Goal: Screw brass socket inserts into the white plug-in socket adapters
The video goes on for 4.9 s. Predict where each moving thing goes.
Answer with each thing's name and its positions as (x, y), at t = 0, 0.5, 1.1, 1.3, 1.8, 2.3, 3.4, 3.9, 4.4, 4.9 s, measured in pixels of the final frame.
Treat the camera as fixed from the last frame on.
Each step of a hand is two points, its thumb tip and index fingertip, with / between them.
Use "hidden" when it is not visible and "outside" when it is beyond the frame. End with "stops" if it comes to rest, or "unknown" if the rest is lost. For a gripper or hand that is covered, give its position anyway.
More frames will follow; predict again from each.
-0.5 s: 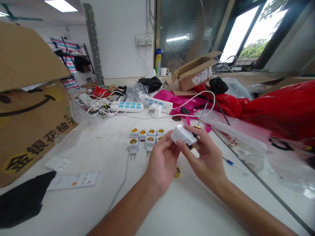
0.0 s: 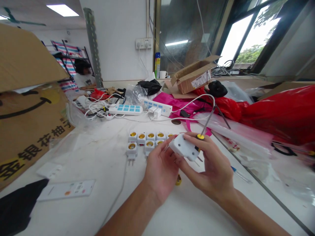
white plug-in socket adapter: (184, 147) (177, 150) (171, 148) (174, 146) (167, 142) (165, 148) (165, 149) (164, 155) (162, 153) (166, 148)
black and yellow screwdriver: (200, 138) (191, 141) (182, 140) (188, 141) (189, 141) (183, 146) (183, 147) (183, 145) (181, 146) (190, 143)
left hand: (169, 139)/(176, 136) (164, 136)/(178, 137) (162, 133)/(174, 135) (164, 132)/(175, 134) (160, 132)/(170, 133) (154, 134)/(169, 133) (156, 136)/(169, 133) (155, 137)/(165, 133) (156, 136)/(166, 132) (157, 137)/(170, 136)
right hand: (180, 156)/(182, 139) (176, 159)/(175, 148) (173, 156)/(172, 143) (174, 152)/(176, 144) (176, 147)/(176, 144) (172, 151)/(173, 146) (172, 151)/(173, 153) (171, 154)/(170, 150) (172, 155)/(169, 153) (178, 153)/(174, 148)

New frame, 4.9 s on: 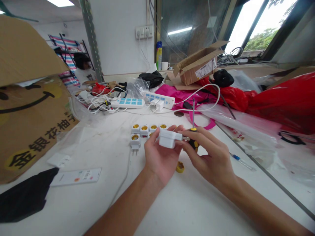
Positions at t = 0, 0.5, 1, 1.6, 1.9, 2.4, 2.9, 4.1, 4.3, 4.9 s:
white plug-in socket adapter: (169, 138) (171, 132) (160, 127) (153, 126) (157, 125) (160, 124) (160, 126) (155, 124) (156, 125) (159, 123)
black and yellow screwdriver: (193, 132) (196, 129) (180, 141) (179, 149) (175, 147) (172, 153) (172, 155) (180, 148) (180, 143) (174, 144)
left hand: (160, 128)/(174, 126) (163, 122)/(172, 124) (152, 121)/(163, 121) (143, 121)/(153, 119) (147, 121)/(160, 119) (152, 121)/(166, 120) (153, 120)/(167, 123) (147, 120)/(156, 119) (149, 120)/(160, 120) (151, 120)/(165, 122)
right hand: (181, 143)/(177, 138) (187, 134)/(182, 125) (176, 145)/(173, 142) (175, 150)/(172, 148) (173, 151)/(170, 144) (170, 169)/(160, 149) (168, 166)/(160, 144) (178, 152)/(172, 148) (179, 146)/(173, 142) (173, 154)/(168, 145)

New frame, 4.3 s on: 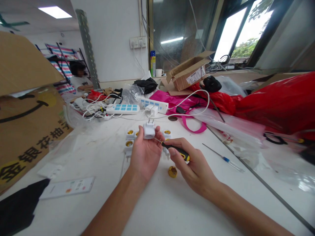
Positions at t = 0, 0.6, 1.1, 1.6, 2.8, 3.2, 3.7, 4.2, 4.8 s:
white plug-in socket adapter: (149, 130) (151, 129) (153, 128) (148, 128) (148, 130) (144, 130) (131, 130) (137, 132) (167, 137)
black and yellow screwdriver: (170, 147) (165, 149) (166, 149) (167, 147) (172, 150) (171, 155) (185, 141) (186, 141) (179, 129)
left hand: (142, 126)/(152, 126) (144, 126)/(157, 128) (145, 126)/(158, 127) (142, 125)/(151, 125) (142, 125)/(152, 130) (141, 123)/(143, 133) (128, 124)/(138, 128) (135, 128)/(146, 131) (158, 128)/(171, 136)
right hand: (169, 150)/(164, 147) (164, 159)/(160, 150) (164, 158)/(159, 150) (167, 155)/(163, 148) (169, 151)/(167, 150) (171, 156)/(167, 154) (194, 125)/(186, 139) (190, 128)/(189, 140) (177, 136)/(174, 131)

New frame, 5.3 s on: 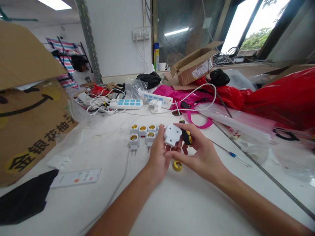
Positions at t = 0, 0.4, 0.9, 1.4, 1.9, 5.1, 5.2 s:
white plug-in socket adapter: (172, 135) (178, 139) (175, 140) (170, 143) (179, 135) (192, 123) (195, 122)
black and yellow screwdriver: (184, 128) (191, 126) (185, 132) (181, 134) (188, 131) (199, 126) (204, 124)
right hand: (167, 151)/(173, 126) (170, 154)/(181, 124) (169, 151)/(174, 132) (172, 149)/(168, 132) (174, 143)/(179, 128) (189, 124)/(183, 124) (197, 119)/(189, 124)

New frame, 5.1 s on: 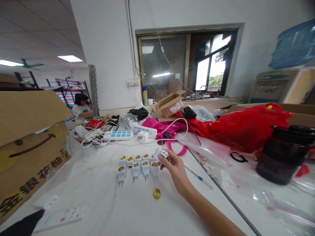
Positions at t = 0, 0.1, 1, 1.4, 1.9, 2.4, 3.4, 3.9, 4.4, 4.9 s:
white plug-in socket adapter: (161, 154) (164, 153) (147, 157) (138, 154) (132, 151) (132, 151) (134, 153) (132, 152) (132, 154) (133, 154)
black and yellow screwdriver: (166, 156) (170, 155) (150, 149) (162, 147) (141, 170) (137, 176) (143, 170) (144, 161) (146, 159) (143, 165)
right hand: (158, 156)/(158, 155) (163, 152)/(162, 155) (148, 152)/(148, 160) (156, 157)/(156, 147) (138, 193)/(133, 176) (132, 206)/(130, 182) (141, 183)/(136, 174) (147, 159)/(143, 161) (151, 152)/(149, 163) (142, 169)/(142, 167)

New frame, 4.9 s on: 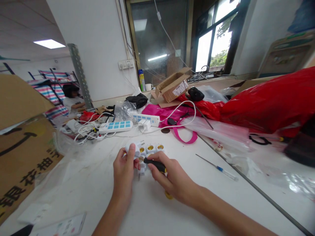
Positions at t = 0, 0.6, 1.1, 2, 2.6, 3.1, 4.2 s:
white plug-in socket adapter: (133, 149) (131, 146) (121, 143) (130, 150) (151, 160) (160, 155) (150, 169)
black and yellow screwdriver: (149, 162) (146, 165) (149, 163) (160, 147) (154, 145) (168, 137) (152, 153)
left hand: (135, 142)/(132, 156) (134, 141)/(131, 154) (118, 145)/(123, 141) (127, 149)/(131, 139) (151, 157)/(150, 147) (144, 154)/(154, 155) (142, 156)/(152, 153)
right hand: (148, 167)/(147, 164) (146, 172)/(143, 166) (153, 171)/(147, 165) (159, 158)/(153, 157) (145, 178)/(147, 149) (153, 165)/(155, 144) (149, 176)/(142, 158)

